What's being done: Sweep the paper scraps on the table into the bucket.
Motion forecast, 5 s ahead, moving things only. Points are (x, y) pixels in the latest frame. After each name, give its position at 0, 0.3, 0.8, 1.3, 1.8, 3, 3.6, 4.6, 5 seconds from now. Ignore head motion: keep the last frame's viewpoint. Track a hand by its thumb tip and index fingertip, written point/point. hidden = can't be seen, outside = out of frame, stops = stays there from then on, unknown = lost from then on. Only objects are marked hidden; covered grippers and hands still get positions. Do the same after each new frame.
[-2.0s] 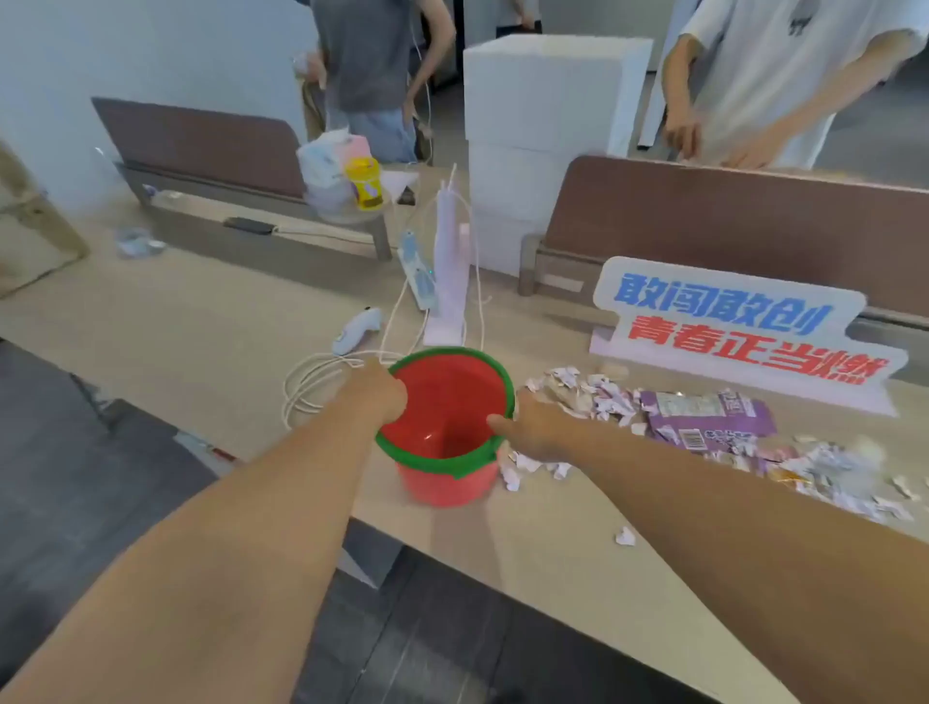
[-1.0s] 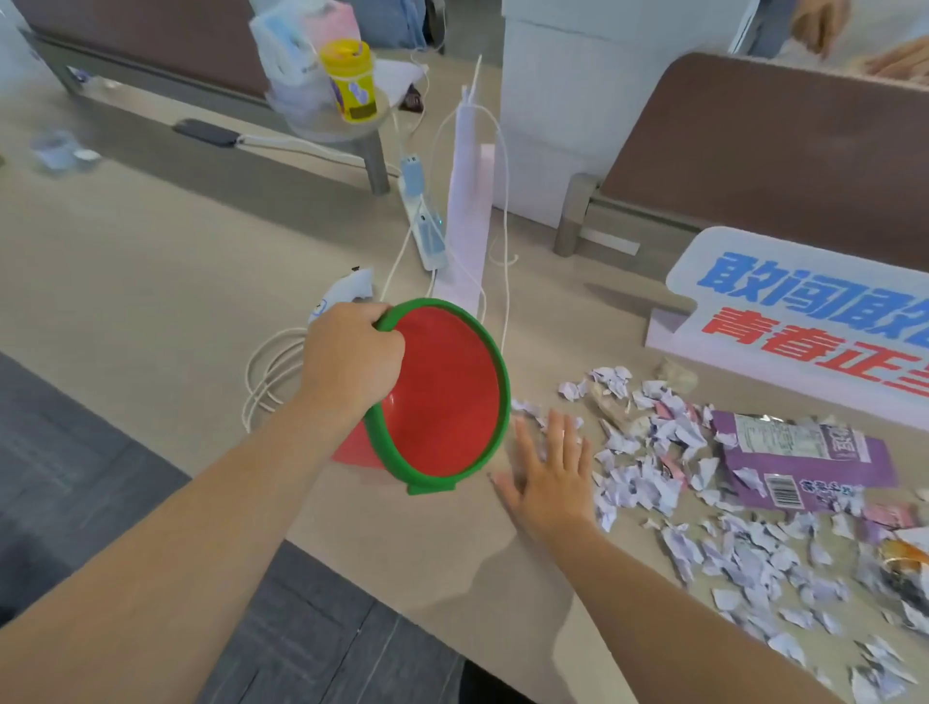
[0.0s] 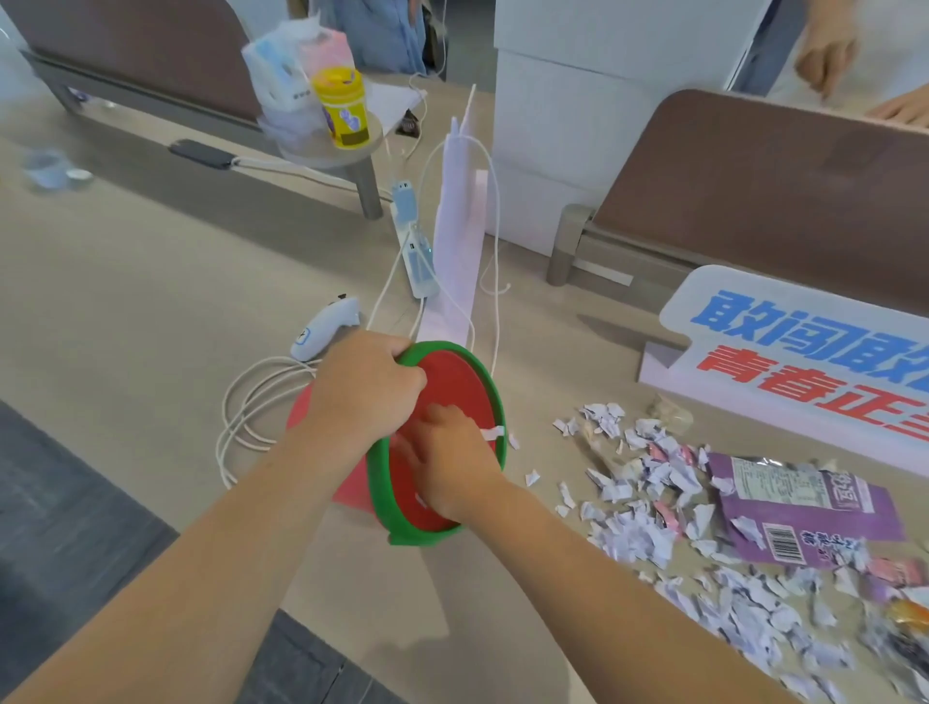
red bucket with green rim: (411, 441) (421, 436) (415, 427) (412, 433) (460, 465) (453, 457) (477, 463) (474, 461) (474, 471)
white paper scraps: (450, 450) (686, 505) (549, 470) (421, 450) (717, 575) (450, 468) (747, 582) (562, 449) (469, 473)
left hand: (413, 377)/(415, 380) (411, 363)/(413, 364) (402, 354)/(409, 357) (399, 365)/(399, 369) (422, 385)/(424, 397) (430, 375)/(432, 376) (464, 377)/(460, 388) (474, 374)/(465, 381) (466, 389)/(449, 402)
right hand: (391, 433)/(404, 446) (558, 387)/(549, 388) (502, 456)/(509, 445) (430, 399)/(431, 412) (571, 479)/(579, 453) (459, 427)/(455, 444) (583, 403)/(576, 405) (542, 417)/(558, 459) (428, 450)/(427, 449)

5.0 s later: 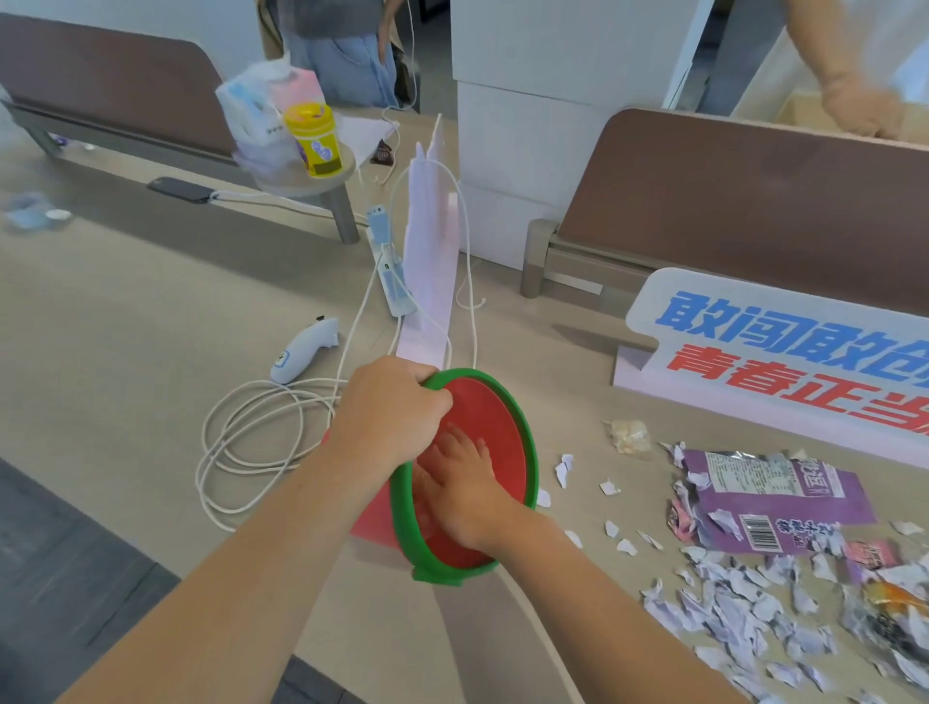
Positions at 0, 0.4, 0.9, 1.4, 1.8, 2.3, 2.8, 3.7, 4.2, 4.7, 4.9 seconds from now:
red bucket with green rim: (447, 476) (448, 476) (447, 475) (442, 477) (449, 480) (453, 490) (462, 497) (494, 465) (489, 495) (502, 518) (513, 536)
white paper scraps: (443, 479) (753, 600) (555, 495) (455, 484) (629, 515) (634, 545) (584, 535) (712, 633) (617, 552) (647, 517) (590, 519)
left hand: (436, 396)/(421, 410) (428, 390)/(423, 407) (428, 390)/(429, 401) (438, 386)/(434, 395) (435, 395)/(436, 405) (445, 408)/(442, 417) (464, 419)/(469, 429) (495, 388)/(497, 387) (483, 424)/(497, 431) (528, 458)/(535, 461) (542, 472)/(554, 475)
right hand: (403, 459)/(405, 460) (555, 423)/(542, 412) (527, 503)/(521, 495) (464, 457)/(456, 445) (597, 498)/(604, 485) (611, 531)/(619, 524) (578, 529)/(563, 533) (589, 442)/(602, 425) (587, 542)/(596, 549) (630, 498)/(618, 509) (556, 503)/(585, 526)

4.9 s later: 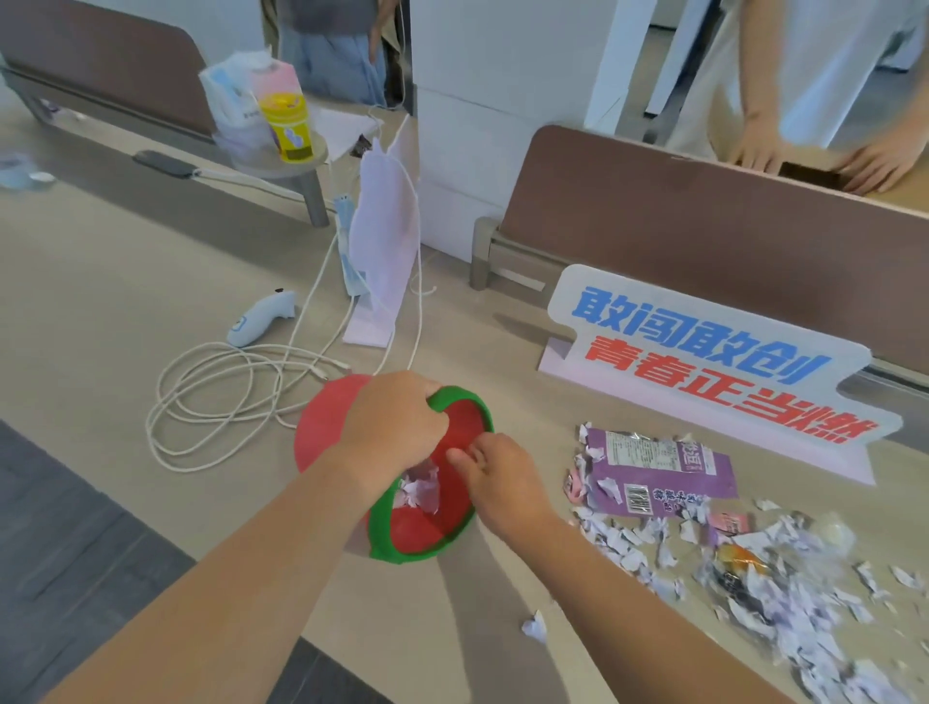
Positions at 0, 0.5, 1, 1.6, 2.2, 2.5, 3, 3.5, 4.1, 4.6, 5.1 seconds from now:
red bucket with green rim: (401, 467) (433, 525) (445, 532) (433, 525) (431, 520) (435, 517) (437, 523) (437, 518) (422, 508) (455, 485) (424, 485)
white paper scraps: (476, 464) (648, 575) (585, 544) (471, 498) (785, 590) (555, 507) (585, 531) (789, 597) stops
small translucent plastic cup: hidden (465, 536) (469, 547) (470, 538) (472, 529) (472, 530) (474, 540) (475, 530) (469, 516) (509, 480) hidden
left hand: (431, 417)/(443, 422) (434, 451)/(434, 457) (446, 455)/(447, 457) (444, 452)/(447, 452) (420, 443)/(425, 448) (432, 438)/(434, 446) (447, 446)/(450, 447) (444, 438)/(444, 442) (418, 427)/(420, 429) (409, 426)/(433, 406) (366, 429)/(387, 422)
right hand: (449, 449)/(472, 471) (515, 572)/(544, 512) (549, 553)/(554, 534) (481, 493)/(472, 479) (542, 446)/(537, 439) (518, 508)/(521, 480) (572, 520)/(573, 529) (529, 477)/(514, 475) (554, 484)/(542, 488) (567, 460)/(525, 480) (497, 583)/(490, 577)

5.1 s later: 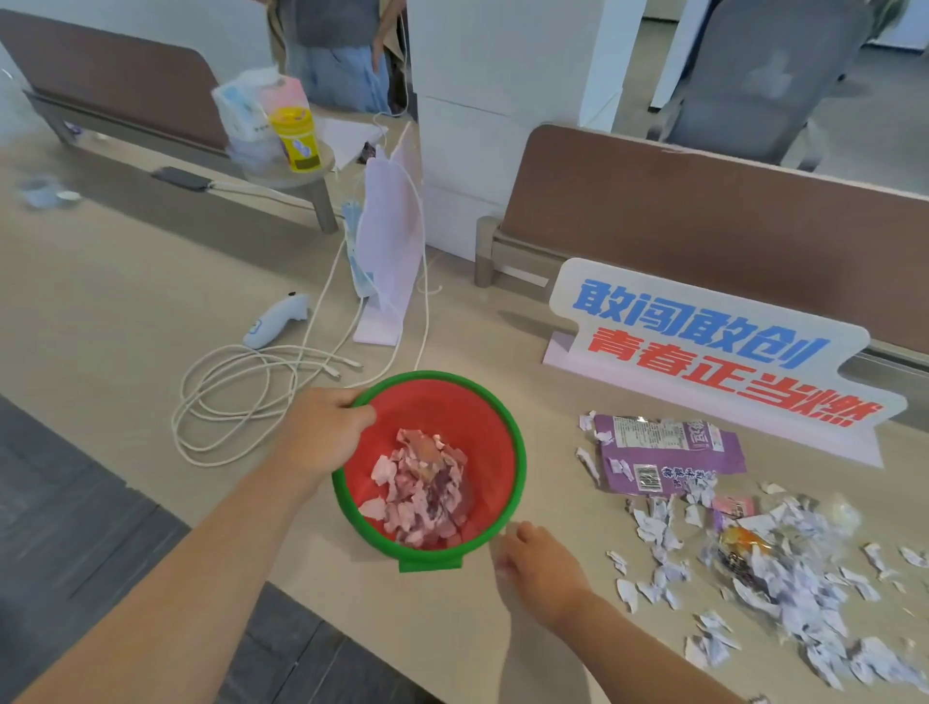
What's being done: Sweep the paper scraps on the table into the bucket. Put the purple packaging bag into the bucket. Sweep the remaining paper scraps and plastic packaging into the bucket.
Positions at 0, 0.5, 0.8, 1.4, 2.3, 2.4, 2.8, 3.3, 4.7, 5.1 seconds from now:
red bucket with green rim: (430, 469) (497, 469) (542, 461) (534, 446) (508, 465) (499, 475) (482, 462) (493, 454) (564, 462) (560, 458)
purple packaging bag: (668, 453) (668, 453) (668, 453) (657, 443) (498, 465) (491, 467) (481, 481) (489, 472) (561, 479) (559, 475)
white paper scraps: (791, 588) (791, 588) (791, 588) (791, 588) (791, 588) (791, 588) (791, 588) (791, 588) (791, 588) (674, 484)
left hand: (374, 418)/(393, 411) (476, 406)/(495, 413) (520, 398)/(538, 405) (499, 389)/(511, 391) (483, 411)/(515, 406) (474, 415)/(503, 408) (452, 391)/(478, 386) (457, 390)/(487, 391) (556, 400)/(568, 404) (542, 396)/(561, 393)
right hand: (504, 565)/(498, 561) (540, 460)/(542, 466) (631, 460)/(649, 444) (584, 442)/(578, 432) (434, 485)/(438, 463) (422, 500)/(432, 466) (536, 407)/(526, 414) (576, 405)/(566, 406) (684, 452)/(670, 441) (647, 452)/(659, 438)

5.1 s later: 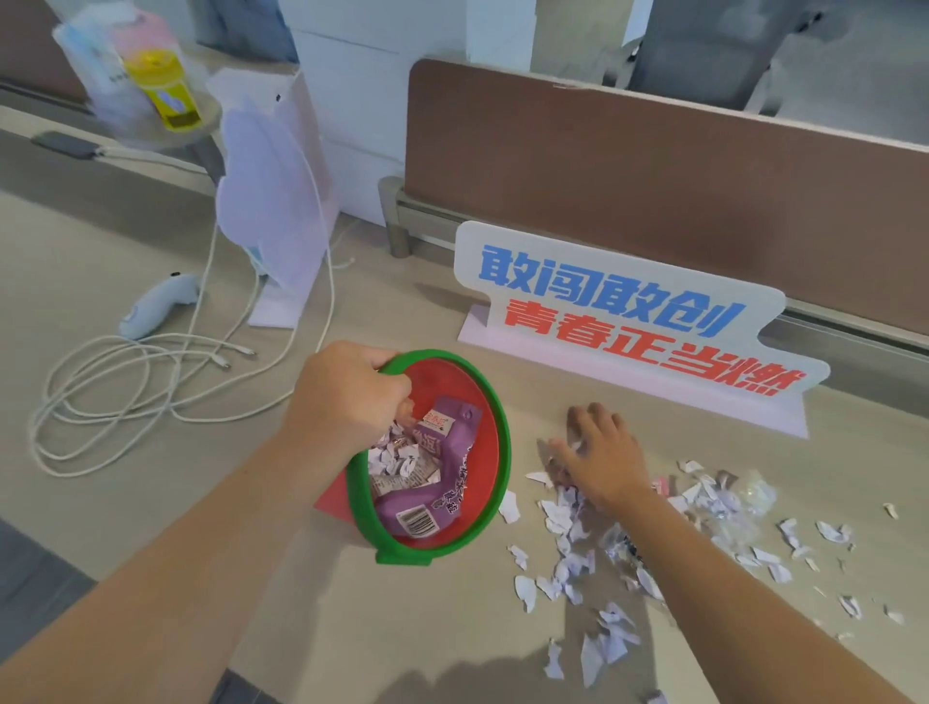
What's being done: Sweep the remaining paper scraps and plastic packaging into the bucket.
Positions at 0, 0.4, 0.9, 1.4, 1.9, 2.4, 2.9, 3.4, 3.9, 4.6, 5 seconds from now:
red bucket with green rim: (420, 457) (417, 455) (416, 464) (397, 469) (398, 468) (421, 461) (417, 448) (407, 457) (397, 472) (398, 480) (393, 501)
purple packaging bag: (431, 472) (424, 471) (420, 478) (420, 463) (409, 487) (431, 480) (434, 467) (422, 474) (431, 454) (415, 495) (412, 523)
white paper scraps: (588, 464) (556, 500) (567, 447) (384, 474) (704, 556) (546, 561) (609, 548) (595, 501) (385, 484) (712, 651) (591, 653)
clear and orange plastic wrapper: (655, 543) (655, 543) (655, 543) (655, 543) (655, 543) (655, 543) (661, 565) (564, 541) (420, 506) (354, 486) (357, 528)
small pink candy wrapper: (660, 488) (660, 488) (660, 488) (660, 488) (660, 488) (660, 488) (615, 494) (578, 468) stops
left hand: (398, 387)/(424, 381) (397, 387)/(420, 387) (396, 394)/(422, 387) (370, 397)/(396, 405) (371, 395)/(402, 394) (407, 389)/(434, 391) (404, 373)/(429, 374) (390, 380)/(420, 374) (376, 398)/(408, 390) (397, 401)/(416, 400) (400, 425)/(426, 427)
right hand: (552, 435)/(573, 416) (535, 510)/(536, 495) (568, 455)/(553, 435) (361, 440)/(370, 423) (557, 445)/(542, 454) (518, 546)/(514, 559) (570, 526)/(591, 513) (580, 478)/(577, 481) (333, 481)/(349, 445) (505, 517)/(514, 493) (509, 608)/(610, 602)

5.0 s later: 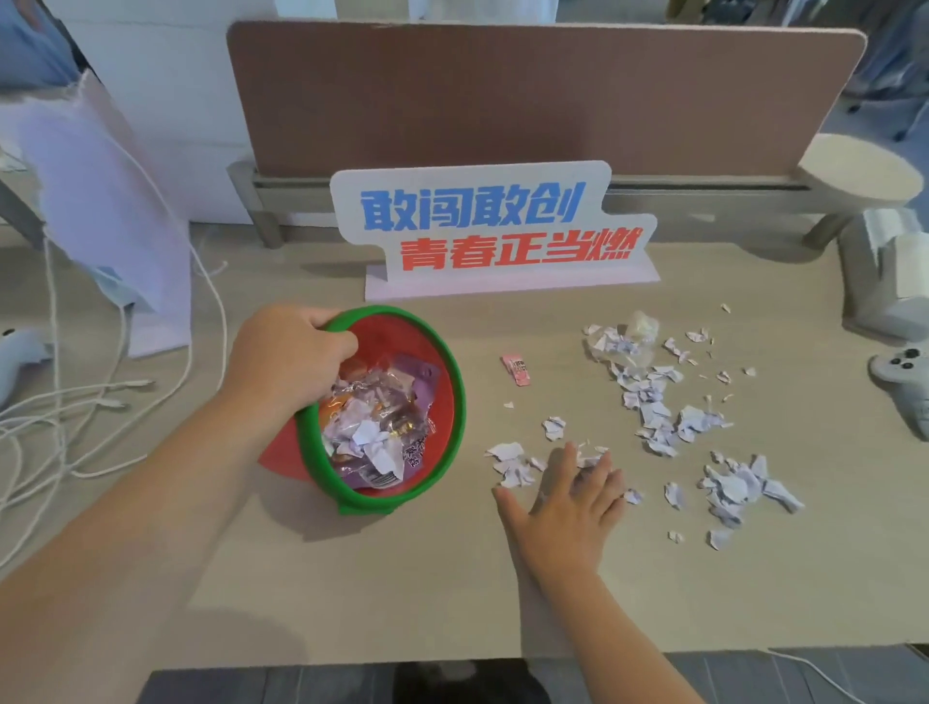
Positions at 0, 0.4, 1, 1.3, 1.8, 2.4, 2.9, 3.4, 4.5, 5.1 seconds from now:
red bucket with green rim: (372, 409) (367, 396) (380, 361) (382, 353) (393, 370) (390, 377) (375, 358) (434, 371) (537, 341) (605, 315)
purple packaging bag: (396, 421) (395, 407) (406, 365) (407, 355) (424, 341) (417, 359) (400, 352) (462, 395) (551, 355) (619, 330)
white paper scraps: (573, 472) (545, 425) (504, 356) (498, 330) (396, 364) (663, 391) stops
clear and orange plastic wrapper: (356, 402) (352, 392) (368, 333) (369, 324) (378, 329) (371, 344) (332, 353) hidden (535, 345) (637, 303)
left hand: (353, 341)/(377, 334) (337, 330)/(361, 312) (357, 302)/(377, 294) (355, 296)/(377, 281) (362, 311)/(383, 300) (360, 316)/(379, 309) (316, 316)/(336, 288) (368, 347)/(380, 342) (511, 276)/(530, 281) (579, 261)/(599, 261)
right hand: (500, 485)/(574, 443) (494, 426)/(547, 381) (486, 361)/(491, 360) (485, 334)/(487, 340) (352, 401)/(356, 402) (509, 364)/(497, 348) (552, 375)/(541, 379) (435, 299)/(422, 302) (716, 387)/(716, 378) (690, 320)/(674, 331)

